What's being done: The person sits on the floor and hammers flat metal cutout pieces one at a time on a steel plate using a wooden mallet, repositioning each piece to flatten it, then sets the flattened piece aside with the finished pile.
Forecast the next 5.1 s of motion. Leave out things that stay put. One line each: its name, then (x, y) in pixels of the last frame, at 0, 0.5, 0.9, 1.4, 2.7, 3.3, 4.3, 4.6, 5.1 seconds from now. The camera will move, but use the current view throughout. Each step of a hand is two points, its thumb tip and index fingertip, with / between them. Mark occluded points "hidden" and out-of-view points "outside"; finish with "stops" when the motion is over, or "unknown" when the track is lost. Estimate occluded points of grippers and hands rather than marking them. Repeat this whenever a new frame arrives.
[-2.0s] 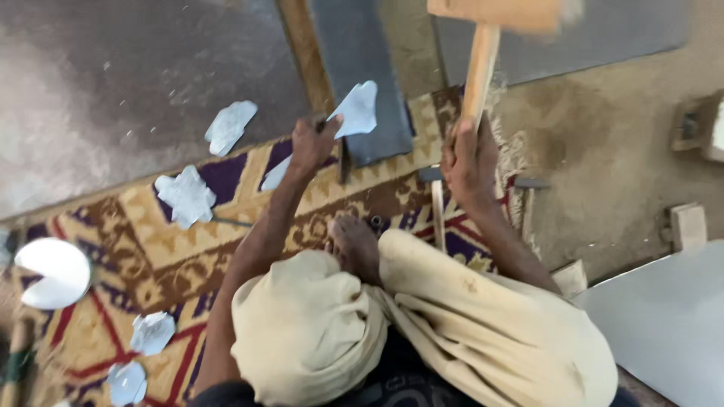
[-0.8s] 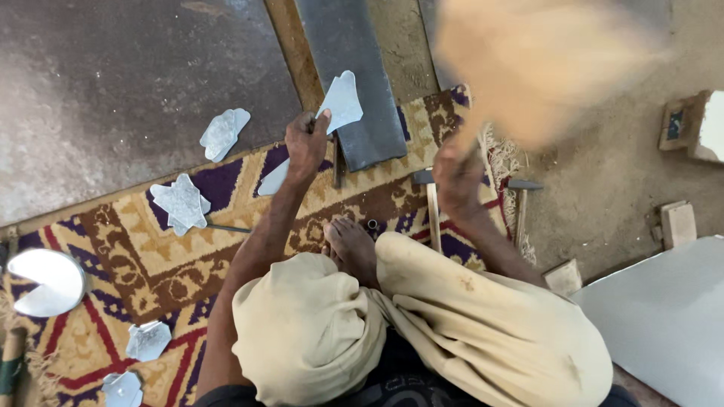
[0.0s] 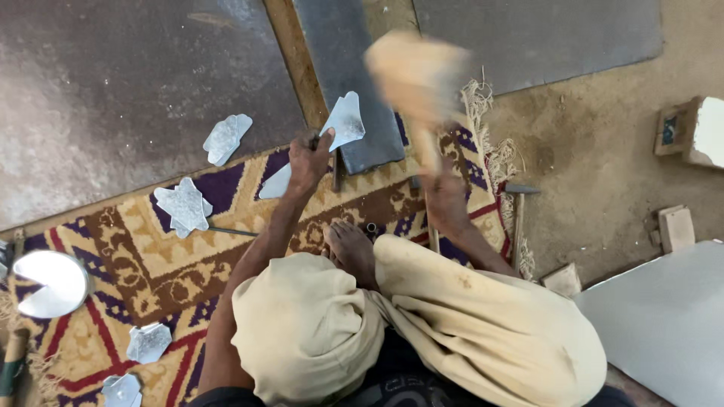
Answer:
wooden mallet: (419, 99) (365, 81) (418, 109) (441, 155) (444, 150) (443, 147) (450, 43) (406, 42) (493, 60)
flat shield-shaped metal cutout: (344, 120) (352, 139) (332, 157) (179, 207) (187, 203) stops
flat shield-shaped metal cutout: (275, 183) (275, 183) (275, 183) (275, 183) (305, 130) (352, 132) (344, 122) stops
left hand: (331, 130)/(327, 143) (338, 152)/(334, 165) (315, 169)/(310, 177) (176, 213)/(170, 230) (295, 143)/(292, 142) (336, 124)/(315, 112) (334, 125)/(321, 129) (329, 118)/(322, 127) (332, 124)/(328, 132)
right hand: (421, 171)/(421, 169) (405, 171)/(406, 167) (424, 185)/(427, 196) (433, 218)/(435, 234) (432, 211)/(432, 219) (436, 197)/(437, 214) (432, 140)/(425, 159) (420, 139)/(418, 138) (451, 148)/(443, 156)

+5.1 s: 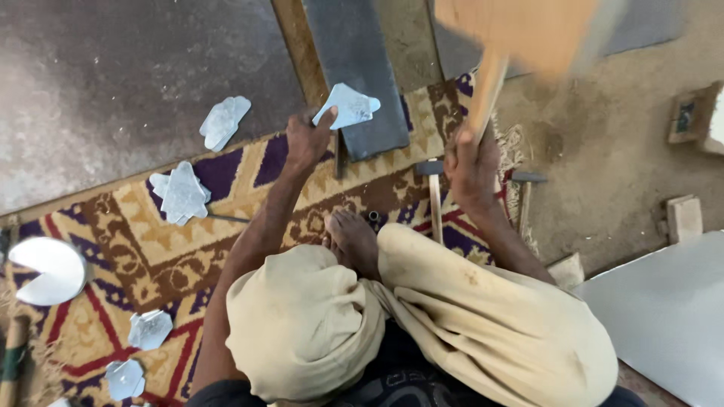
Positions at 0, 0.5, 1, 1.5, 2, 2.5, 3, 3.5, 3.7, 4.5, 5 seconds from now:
wooden mallet: (507, 43) (413, 81) (450, 46) (482, 67) (395, 93) (434, 140) (432, 138) (567, 102) (561, 76) (415, 35) (451, 18)
flat shield-shaped metal cutout: (347, 106) (346, 106) (345, 105) (345, 106) (343, 107) (329, 65) (356, 86) (344, 98) (343, 101) (351, 101) (350, 102)
left hand: (333, 110)/(328, 118) (333, 107)/(329, 117) (330, 104)/(324, 114) (334, 107)/(329, 118) (333, 110)/(328, 118) (331, 86)/(324, 82) (340, 99)/(340, 88) (344, 101)/(327, 65) (327, 95)/(301, 82) (336, 104)/(329, 111) (336, 104)/(327, 114)
right hand: (459, 137)/(449, 145) (441, 149)/(441, 164) (445, 154)/(443, 168) (452, 168)/(448, 171) (436, 171)/(436, 168) (436, 206)/(434, 215) (429, 200)/(431, 211) (479, 105)/(467, 131) (450, 63)/(442, 86) (426, 132)/(421, 135) (438, 128)/(434, 122)

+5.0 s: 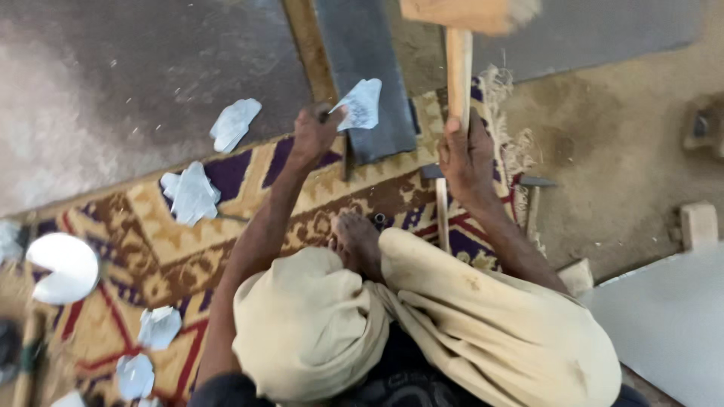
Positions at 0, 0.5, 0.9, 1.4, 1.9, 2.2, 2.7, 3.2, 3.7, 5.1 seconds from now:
wooden mallet: (462, 23) (412, 57) (409, 55) (435, 42) (458, 69) (431, 54) (459, 85) (450, 54) (419, 75) (461, 151)
flat shield-shaped metal cutout: (359, 105) (359, 104) (356, 103) (352, 92) (355, 103) (357, 115) (362, 94) (356, 109) (346, 124) (186, 198)
left hand: (345, 108)/(336, 118) (343, 107)/(337, 119) (342, 111)/(334, 123) (337, 97)/(331, 111) (343, 112)/(335, 130) (345, 124)/(332, 138) (344, 118)/(339, 113) (346, 122)/(335, 134) (339, 132)/(329, 141) (291, 251)/(278, 237)
right hand: (447, 132)/(443, 127) (433, 138)/(431, 142) (435, 136)/(433, 126) (441, 148)/(437, 152) (441, 158)/(444, 154) (436, 155)/(432, 159) (456, 173)/(449, 191) (441, 144)/(434, 144) (436, 154)/(438, 177) (380, 208)/(390, 202)

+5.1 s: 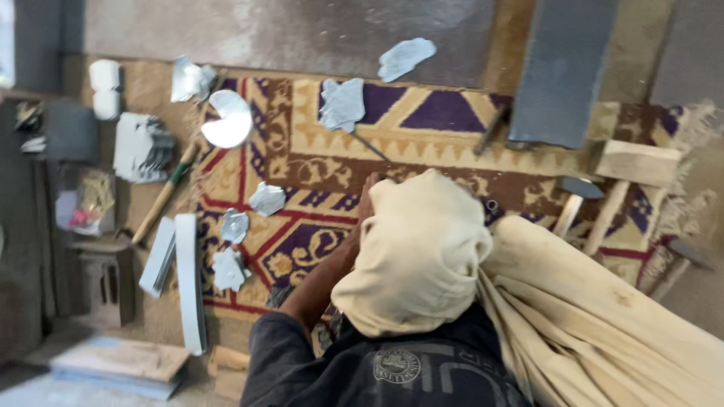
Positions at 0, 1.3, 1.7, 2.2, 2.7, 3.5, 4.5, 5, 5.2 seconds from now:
wooden mallet: (631, 174) (631, 174) (631, 174) (631, 174) (631, 174) (639, 174) (628, 183) (645, 170) (691, 132)
stack of spade-tipped metal cutouts: (191, 79) (197, 86) (188, 82) (167, 90) (372, 124) (430, 139) (454, 119) stops
spade-tipped metal cutout: hidden hidden hidden hidden hidden hidden (519, 91) (547, 90) (541, 89)
left hand: (396, 196)/(392, 179) (237, 80)/(194, 64) (199, 76)/(193, 74) (172, 84)/(170, 89) (365, 130)/(376, 115) (423, 170)/(419, 117) (502, 95)/(502, 94) (533, 94)/(509, 86) (522, 97)/(502, 113)
right hand: (496, 199)/(508, 199) (464, 201)/(464, 195) (464, 207)/(466, 200) (463, 206)/(466, 200) (458, 206)/(463, 186) (452, 229)/(454, 185) (573, 241)/(584, 253) (613, 220)/(594, 237) (620, 196)/(605, 209)

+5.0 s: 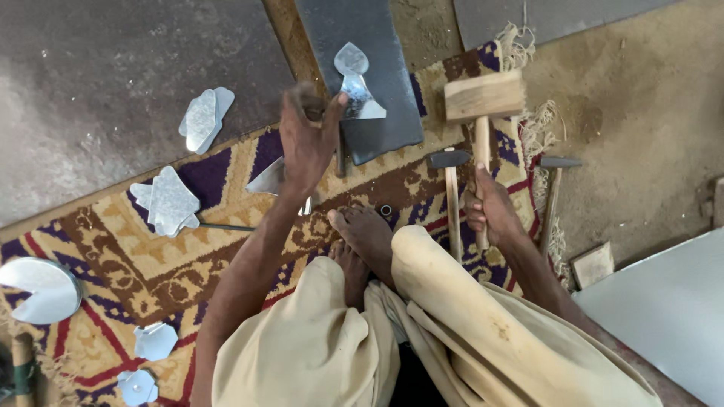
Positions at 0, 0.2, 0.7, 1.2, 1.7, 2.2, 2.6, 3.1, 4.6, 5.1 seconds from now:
wooden mallet: (483, 110) (498, 68) (383, 57) (502, 14) outside (401, 70) (475, 57) (433, 67) (538, 52) (436, 8)
left hand: (344, 101)/(319, 99) (337, 108)/(329, 127) (332, 99)/(329, 130) (334, 100)/(331, 130) (335, 101)/(330, 126) (337, 101)/(328, 131) (337, 102)/(328, 132) (338, 104)/(330, 132) (328, 84)/(327, 110) (326, 79)/(324, 103)
right hand: (481, 169)/(474, 192) (472, 158)/(467, 172) (427, 158)/(422, 151) (463, 118)/(452, 134) (459, 130)/(448, 128) (443, 171)/(442, 171) (473, 167)/(468, 189) (462, 178)/(459, 175) (448, 120)/(448, 136) (454, 121)/(444, 131)

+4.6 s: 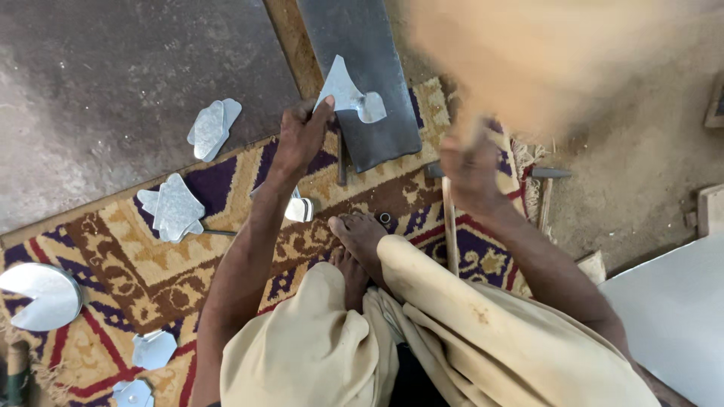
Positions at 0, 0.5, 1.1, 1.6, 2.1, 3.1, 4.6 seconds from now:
wooden mallet: (526, 74) (431, 33) (454, 41) (411, 70) (407, 90) (416, 104) (417, 108)
spade-tipped metal cutout: (347, 95) (348, 94) (347, 98) (346, 95) (270, 66) (224, 76) hidden
left hand: (331, 100)/(329, 124) (329, 96)/(326, 117) (330, 101)/(327, 121) (329, 106)/(330, 127) (251, 80)/(264, 99) (280, 206)/(260, 185) (274, 225)/(236, 212)
right hand: (444, 133)/(444, 148) (449, 136)/(440, 145) (457, 151)/(449, 154) (443, 165)/(447, 153) (432, 172)/(438, 177) (428, 175)/(433, 180) (429, 179)/(430, 182)

